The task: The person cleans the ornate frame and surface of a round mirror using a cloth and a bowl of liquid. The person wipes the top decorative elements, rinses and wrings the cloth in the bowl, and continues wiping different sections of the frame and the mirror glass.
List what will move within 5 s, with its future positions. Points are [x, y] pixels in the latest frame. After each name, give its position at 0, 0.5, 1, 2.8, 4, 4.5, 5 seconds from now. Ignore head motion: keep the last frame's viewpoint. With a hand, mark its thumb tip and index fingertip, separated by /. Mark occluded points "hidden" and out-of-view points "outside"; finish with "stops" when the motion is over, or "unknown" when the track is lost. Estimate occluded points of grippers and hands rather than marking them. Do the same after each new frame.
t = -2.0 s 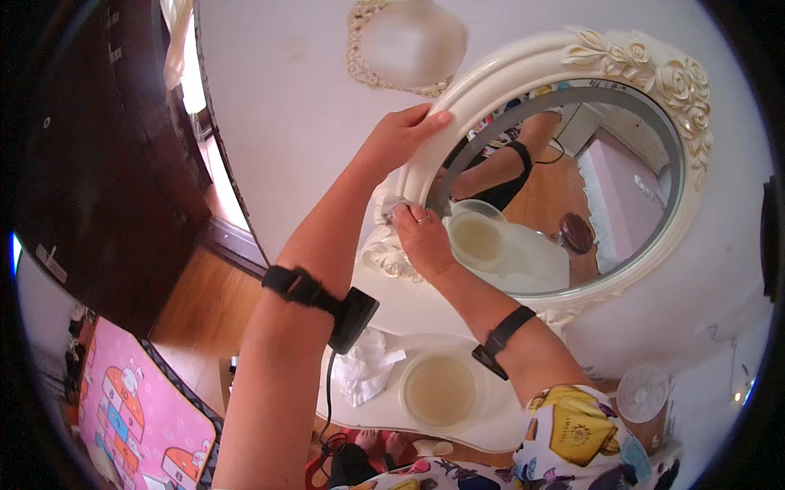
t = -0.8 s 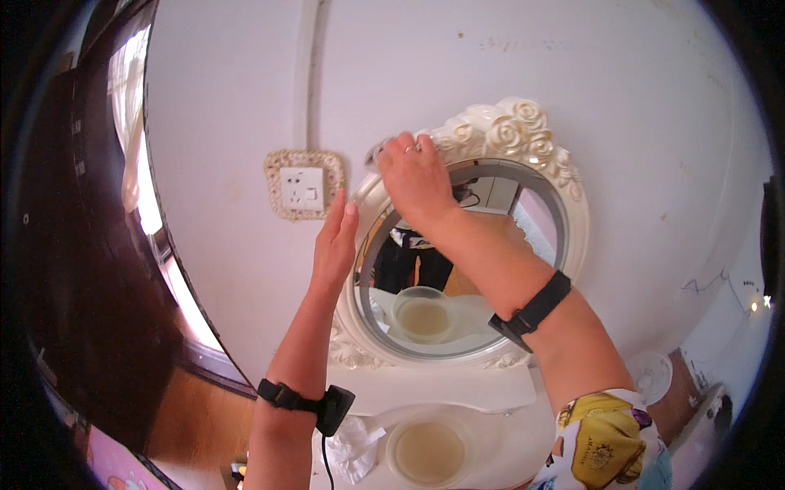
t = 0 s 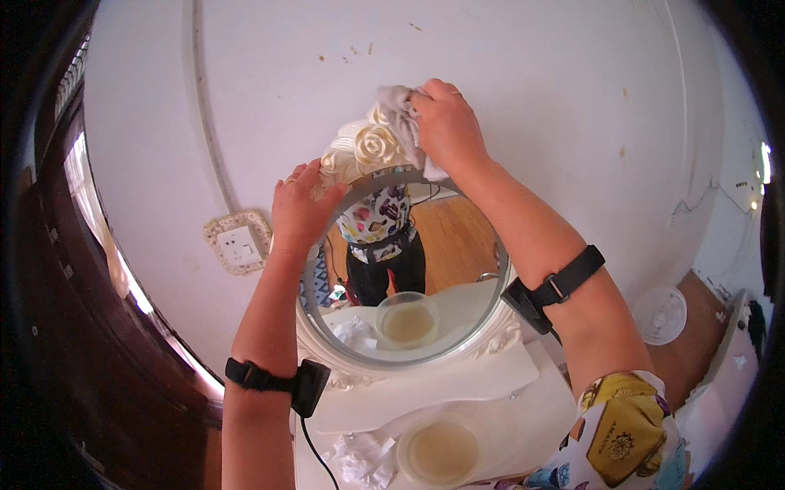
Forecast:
small pale gray cleaning cloth: [404, 122] [517, 258] [520, 236] [430, 456] [444, 456] [435, 448] [444, 452]
left hand: [345, 192]/[322, 164] [332, 191]/[310, 160] [387, 247]/[370, 218] [437, 445]/[449, 445] [431, 447]/[435, 449] [432, 445]/[440, 447] [428, 449]/[424, 448]
right hand: [424, 116]/[416, 109] [531, 240]/[532, 236] [520, 225]/[526, 213] [431, 443]/[437, 453] [451, 443]/[455, 440] [418, 457]/[430, 460] [460, 445]/[465, 437]

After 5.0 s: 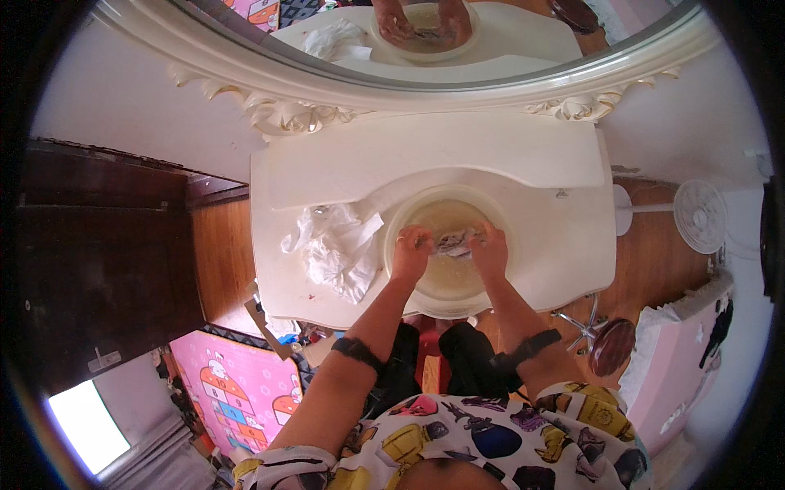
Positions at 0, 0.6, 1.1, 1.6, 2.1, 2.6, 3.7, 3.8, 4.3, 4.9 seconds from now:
small pale gray cleaning cloth: [453, 243] [452, 247] [451, 250] [453, 265] [430, 263] [447, 257] [471, 248] [474, 246] [474, 259] [479, 238]
left hand: [432, 237]/[427, 230] [459, 240]/[461, 246] [446, 232]/[449, 236] [448, 229]/[459, 234] [434, 230]/[443, 231] [438, 228]/[445, 232] [466, 269]/[454, 235] [462, 268]/[454, 239] [480, 255]/[476, 254] [488, 263]/[480, 249]
right hand: [474, 237]/[483, 225] [446, 234]/[453, 240] [448, 247]/[451, 242] [453, 228]/[458, 237] [431, 242]/[434, 244] [457, 225]/[464, 230] [465, 221]/[460, 216] [470, 216]/[465, 216] [472, 218]/[451, 211] [488, 208]/[479, 216]

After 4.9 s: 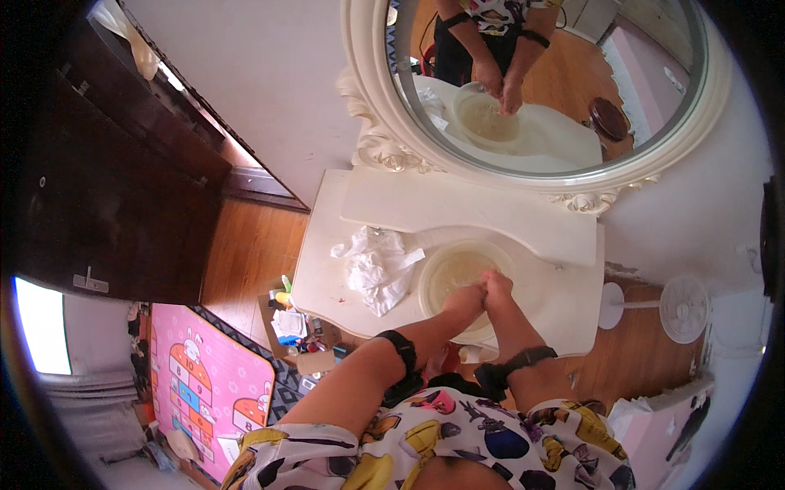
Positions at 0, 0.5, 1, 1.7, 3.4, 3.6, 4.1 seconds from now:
small pale gray cleaning cloth: [483, 285] [492, 284] hidden hidden [530, 203] [557, 173] [620, 28]
left hand: [488, 304]/[483, 293] [499, 278]/[494, 292] [502, 295]/[495, 298] [490, 287]/[489, 278] [492, 143]/[496, 156] [499, 115]/[491, 128] outside
right hand: [494, 265]/[486, 270] [496, 247]/[476, 240] [491, 238]/[481, 250] [508, 235]/[502, 243] [588, 194]/[579, 173] [605, 171]/[600, 159] unknown

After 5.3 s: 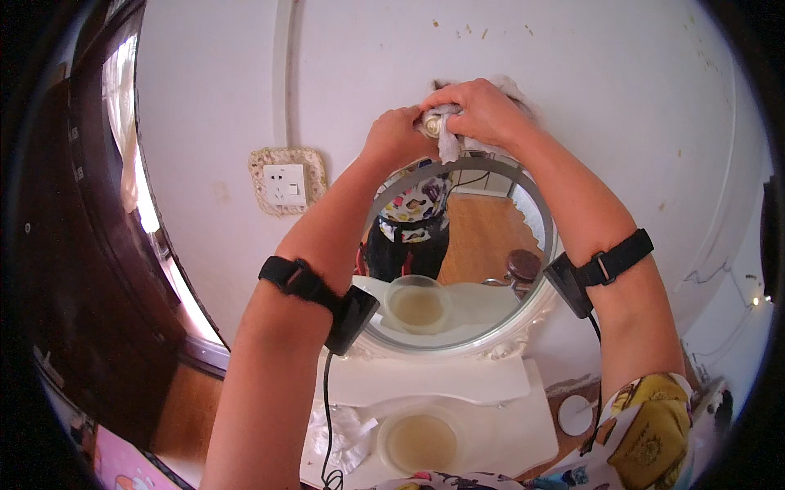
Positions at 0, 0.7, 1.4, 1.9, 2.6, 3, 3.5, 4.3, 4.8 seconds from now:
small pale gray cleaning cloth: [456, 124] [533, 140] [458, 123] [458, 126] [467, 125] [468, 131] [430, 182] [417, 176] [415, 181]
left hand: [437, 155]/[426, 124] [440, 157]/[425, 127] [440, 156]/[425, 123] [440, 154]/[426, 123] [438, 148]/[427, 122] [435, 148]/[425, 122] [424, 136]/[421, 115] [409, 124]/[421, 110] [413, 126]/[421, 112]
right hand: [451, 122]/[427, 105] [527, 104]/[528, 84] [459, 120]/[444, 99] [460, 123]/[436, 103] [460, 122]/[439, 101] [476, 122]/[471, 103] [459, 129]/[455, 132] [458, 121]/[471, 144] [458, 132]/[465, 141]

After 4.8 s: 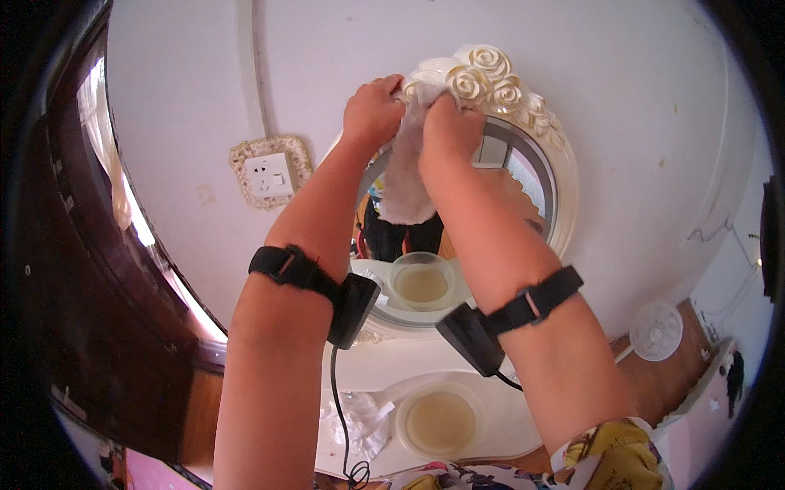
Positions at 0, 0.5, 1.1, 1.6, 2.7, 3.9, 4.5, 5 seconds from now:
small pale gray cleaning cloth: [408, 154] [422, 157] [424, 155] [426, 160] [417, 156] [457, 180] [456, 185] [455, 174]
left hand: [400, 97]/[408, 82] [419, 113]/[411, 83] [416, 111]/[409, 83] [415, 111]/[407, 79] [418, 105]/[405, 82] [446, 208]/[441, 215] [529, 367]/[539, 319] [526, 327]/[552, 320]
right hand: [449, 99]/[458, 108] [453, 80]/[465, 101] [450, 89]/[463, 106] [449, 85]/[462, 102] [448, 86]/[464, 108] [480, 116]/[473, 112] [484, 130]/[480, 127] [450, 129]/[454, 122]

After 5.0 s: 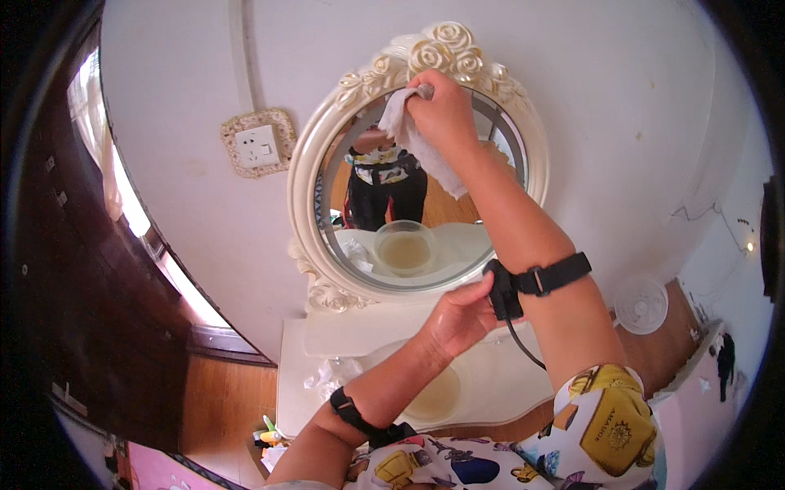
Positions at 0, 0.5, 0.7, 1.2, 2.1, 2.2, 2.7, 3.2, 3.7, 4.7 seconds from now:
small pale gray cleaning cloth: [415, 135] [425, 133] [406, 130] [386, 125] [381, 130] [385, 130] [453, 46] [467, 62] [461, 55] [443, 55]
left hand: [486, 270]/[513, 266] [446, 219]/[444, 218] [376, 101]/[357, 82] [382, 82]/[366, 64] [384, 86]/[370, 63] [383, 85]/[368, 61] [390, 94]/[369, 61] [389, 93]/[370, 65] [389, 91]/[369, 62] [395, 92]/[361, 53]
right hand: [409, 95]/[412, 89] [429, 84]/[425, 83] [417, 69]/[414, 69] [409, 53]/[419, 79] [413, 53]/[426, 81] [413, 53]/[424, 77] [460, 28]/[488, 5] [425, 25]/[436, 15] [412, 41]/[414, 32] [401, 42]/[399, 28]

